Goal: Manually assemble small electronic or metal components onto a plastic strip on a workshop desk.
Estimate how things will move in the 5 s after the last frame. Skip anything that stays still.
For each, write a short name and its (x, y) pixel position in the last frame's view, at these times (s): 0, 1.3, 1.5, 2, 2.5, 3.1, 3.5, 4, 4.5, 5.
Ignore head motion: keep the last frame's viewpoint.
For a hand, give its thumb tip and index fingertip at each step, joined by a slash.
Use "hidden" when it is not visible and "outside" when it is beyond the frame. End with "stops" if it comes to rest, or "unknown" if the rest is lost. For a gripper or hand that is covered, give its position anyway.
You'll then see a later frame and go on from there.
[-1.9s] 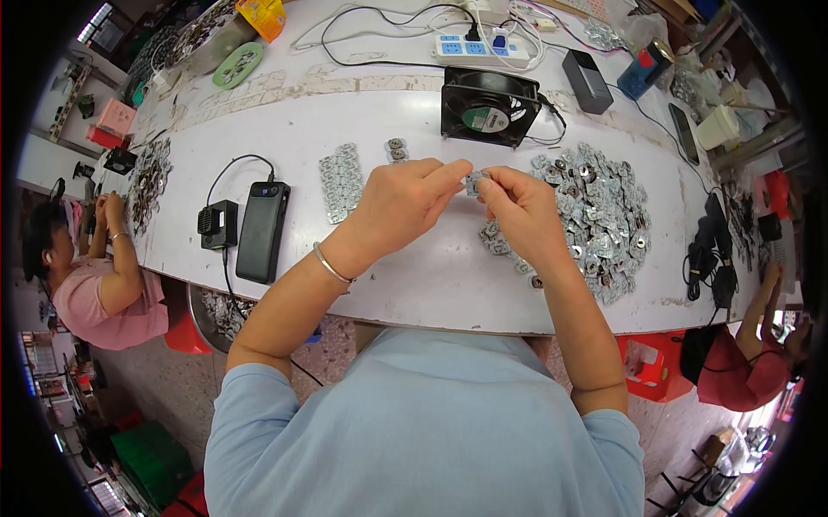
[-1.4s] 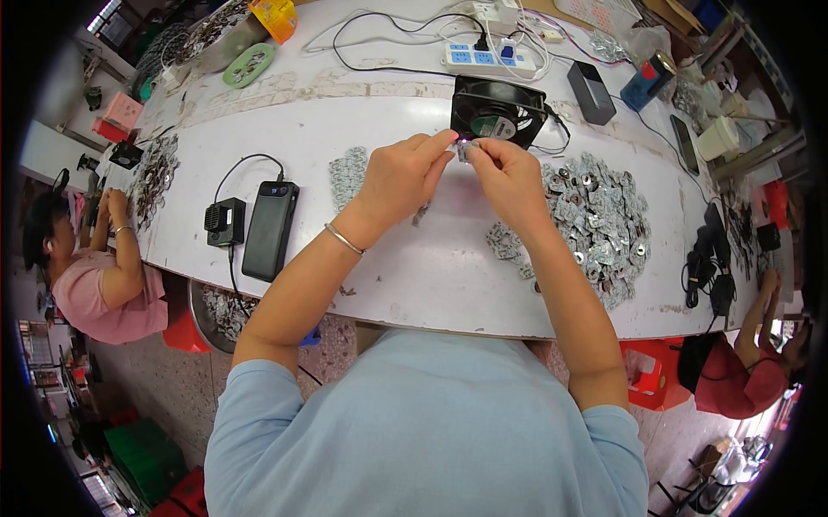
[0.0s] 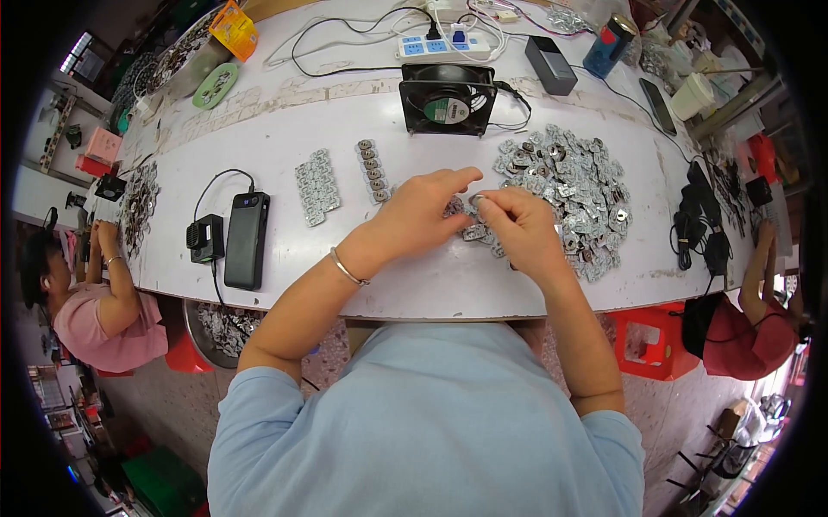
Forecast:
short strip of small circuit boards: (453, 207) hidden hidden hidden hidden hidden (447, 209) (434, 197) (418, 219) hidden
small LED circuit board: hidden (445, 161) (437, 159) (433, 159) (421, 132) (473, 195) hidden hidden hidden hidden
small LED circuit board: hidden hidden hidden hidden hidden hidden hidden (454, 193) (444, 209) (447, 172)
left hand: (468, 220)/(479, 176) (418, 165)/(422, 144) (417, 169)/(423, 147) (409, 166)/(418, 150) (409, 149)/(407, 129) (465, 205)/(472, 189) (463, 224)/(479, 175) (447, 211)/(452, 195) (424, 222)/(421, 238) (418, 177)/(428, 154)
right hand: (484, 203)/(480, 200) (448, 158)/(446, 171) (441, 160)/(443, 167) (436, 158)/(442, 170) (426, 131)/(426, 138) (484, 197)/(483, 197) (464, 208)/(459, 208) (457, 199)/(462, 212) (447, 200)/(446, 217) (452, 175)/(454, 183)

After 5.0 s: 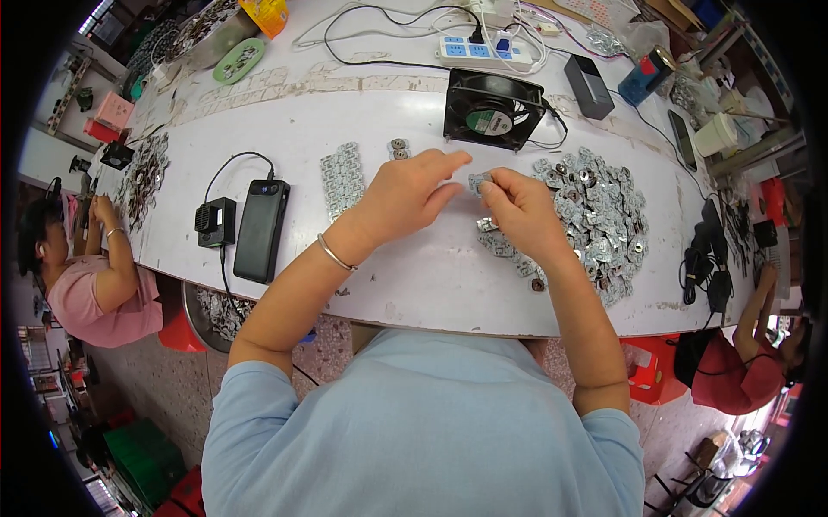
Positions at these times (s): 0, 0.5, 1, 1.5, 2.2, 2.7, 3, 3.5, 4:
small LED circuit board: (480, 184) (468, 163) (468, 143) (491, 191) hidden hidden hidden hidden hidden
small LED circuit board: hidden hidden hidden hidden hidden (478, 200) (480, 170) (471, 164) (464, 144)
left hand: (451, 186)/(464, 164) (446, 166)/(458, 149) (454, 159)/(453, 140) (488, 201)/(492, 186) (477, 239)/(501, 182) (459, 203)/(459, 221) (458, 169)/(469, 156) (451, 169)/(463, 153) (455, 161)/(453, 137)
right hand: (484, 188)/(484, 195) (473, 166)/(474, 175) (470, 141)/(468, 154) (503, 196)/(505, 207) (475, 216)/(475, 226) (481, 190)/(472, 206) (486, 169)/(480, 182) (478, 164)/(473, 174) (472, 141)/(468, 148)

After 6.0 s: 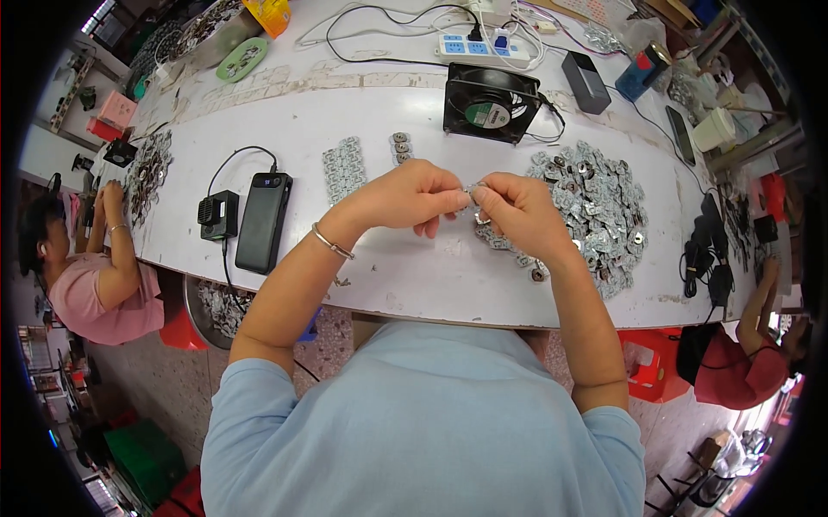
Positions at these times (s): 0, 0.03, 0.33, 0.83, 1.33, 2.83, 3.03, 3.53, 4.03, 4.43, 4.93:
silver coin cell battery: hidden hidden hidden hidden hidden (499, 199) (482, 206) (479, 210) hidden hidden hidden
small LED circuit board: (474, 193) (474, 193) (477, 196) (473, 168) (466, 146) hidden hidden hidden hidden hidden hidden
small LED circuit board: hidden hidden hidden hidden hidden (480, 201) (471, 211) (471, 216) (492, 193) (487, 190) (482, 149)
left hand: (463, 208)/(462, 211) (462, 209)/(453, 221) (457, 192)/(460, 210) (455, 174)/(464, 154) (441, 150)/(453, 134) (463, 213)/(507, 179) (458, 226)/(509, 181) (458, 234)/(514, 188) (468, 199)/(488, 170) (466, 194)/(481, 175) (459, 163)/(466, 136)
right hand: (477, 194)/(478, 210) (477, 194)/(479, 210) (483, 186)/(477, 205) (480, 167)/(475, 178) (474, 147)/(470, 157) (502, 207)/(497, 199) (485, 215)/(478, 210) (481, 222)/(475, 222) (500, 189)/(492, 206) (492, 189)/(486, 204) (486, 151)/(482, 165)

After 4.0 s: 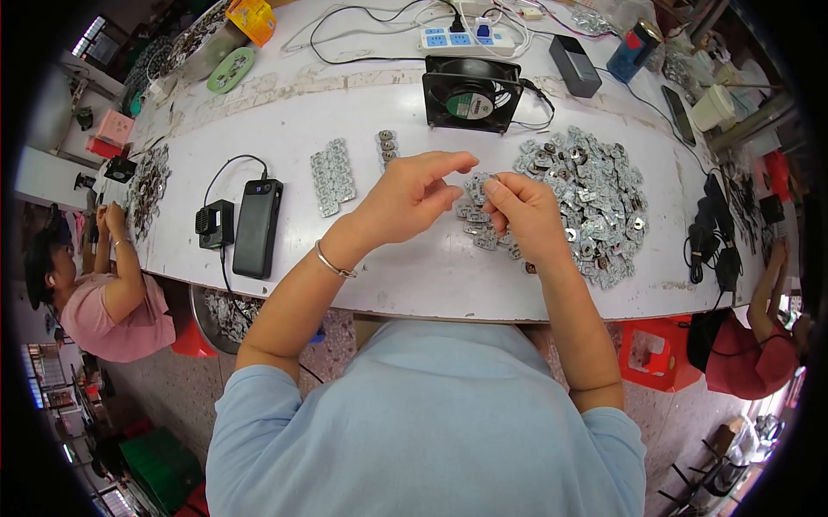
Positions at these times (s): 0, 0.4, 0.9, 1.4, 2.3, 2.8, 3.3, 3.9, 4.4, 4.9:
strip of small circuit boards with battery clips: (387, 150) (387, 150) (387, 150) (387, 150) (387, 146) (409, 153) (474, 211) (450, 204) (422, 220) hidden
silver coin cell battery: hidden hidden hidden hidden (563, 226) (538, 239) (500, 211) hidden hidden hidden
small LED circuit board: (480, 186) (474, 184) (468, 142) (461, 152) hidden hidden hidden hidden hidden hidden
small LED circuit board: hidden hidden hidden hidden hidden hidden hidden (474, 208) (461, 208) (464, 166)
left hand: (455, 193)/(473, 163) (453, 189)/(467, 168) (444, 157)/(449, 130) (449, 165)/(448, 146) (400, 145)/(380, 135) (389, 163)/(389, 148) (449, 222)/(472, 212) (459, 211)/(464, 209) (444, 214)/(443, 227) (442, 171)/(455, 151)
right hand: (487, 182)/(481, 199) (479, 182)/(475, 198) (471, 143)/(469, 158) (467, 143)/(465, 164) (566, 233)/(562, 225) (537, 244)/(533, 234) (504, 217)/(495, 218) (481, 206)/(491, 225) (465, 198)/(467, 219) (468, 167)/(478, 184)

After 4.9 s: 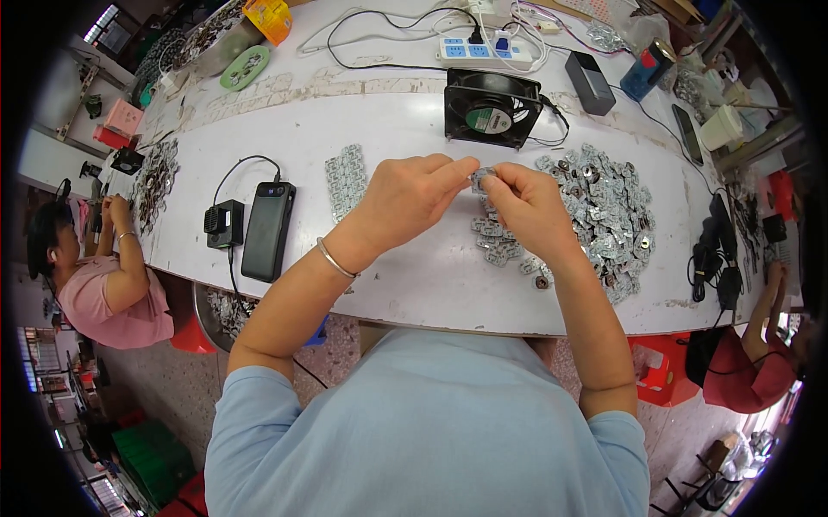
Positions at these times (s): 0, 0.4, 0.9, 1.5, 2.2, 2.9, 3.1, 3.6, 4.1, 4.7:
strip of small circuit boards with battery clips: hidden hidden hidden (470, 199) (476, 223) (478, 215) (475, 232) hidden hidden hidden
silver coin cell battery: hidden hidden hidden (499, 187) (489, 212) hidden hidden hidden hidden hidden
small LED circuit board: (481, 180) (475, 170) (472, 139) (488, 184) hidden hidden hidden hidden hidden hidden
small LED circuit board: hidden hidden hidden hidden hidden (493, 210) (494, 225) (493, 189) (482, 146) (495, 168)
left hand: (459, 184)/(473, 165) (454, 176)/(466, 158) (450, 152)/(452, 131) (484, 196)/(488, 182) (481, 237)/(508, 187) (481, 228)/(464, 239) (477, 236)/(474, 247) (470, 196)/(481, 175) (461, 153)/(465, 135) (480, 179)/(482, 164)
right hand: (485, 181)/(493, 198) (480, 173)/(484, 190) (477, 139)/(478, 154) (504, 191)/(510, 212) (490, 221)/(484, 223) (501, 213)/(505, 231) (497, 217)/(498, 240) (499, 187)/(496, 199) (488, 146)/(487, 159) (504, 167)/(498, 184)

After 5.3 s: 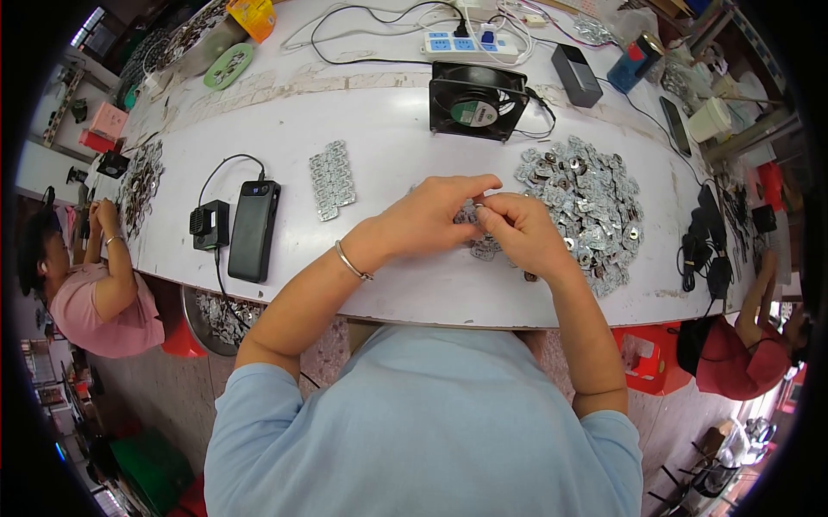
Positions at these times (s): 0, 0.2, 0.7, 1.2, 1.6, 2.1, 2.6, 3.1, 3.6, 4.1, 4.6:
strip of small circuit boards with battery clips: (464, 213) (455, 212) (449, 219) hidden hidden hidden hidden (453, 194) (453, 203) (444, 213) hidden
silver coin cell battery: (479, 203) (468, 208) hidden hidden hidden hidden hidden (485, 186) (464, 194) hidden hidden
small LED circuit board: hidden hidden (471, 210) (475, 185) (470, 178) (459, 137) (440, 133) (478, 190) hidden hidden hidden
small LED circuit board: hidden hidden hidden hidden hidden hidden hidden hidden hidden (463, 201) (466, 178)
left hand: (480, 232)/(500, 188) (471, 238)/(493, 195) (457, 221)/(453, 235) (451, 189)/(465, 170) (448, 182)/(458, 167) (440, 152)/(443, 131) (427, 149)/(426, 132) (472, 196)/(476, 174) (469, 221)/(489, 167) (449, 218)/(436, 232) (443, 175)/(454, 159)
right hand: (484, 210)/(483, 218) (467, 219)/(470, 229) (476, 206)/(481, 227) (481, 184)/(479, 200) (475, 178)/(476, 197) (466, 136)/(463, 149) (444, 131)/(442, 145) (483, 199)/(488, 207) (464, 204)/(467, 212) (468, 202)/(473, 217) (471, 180)/(477, 193)

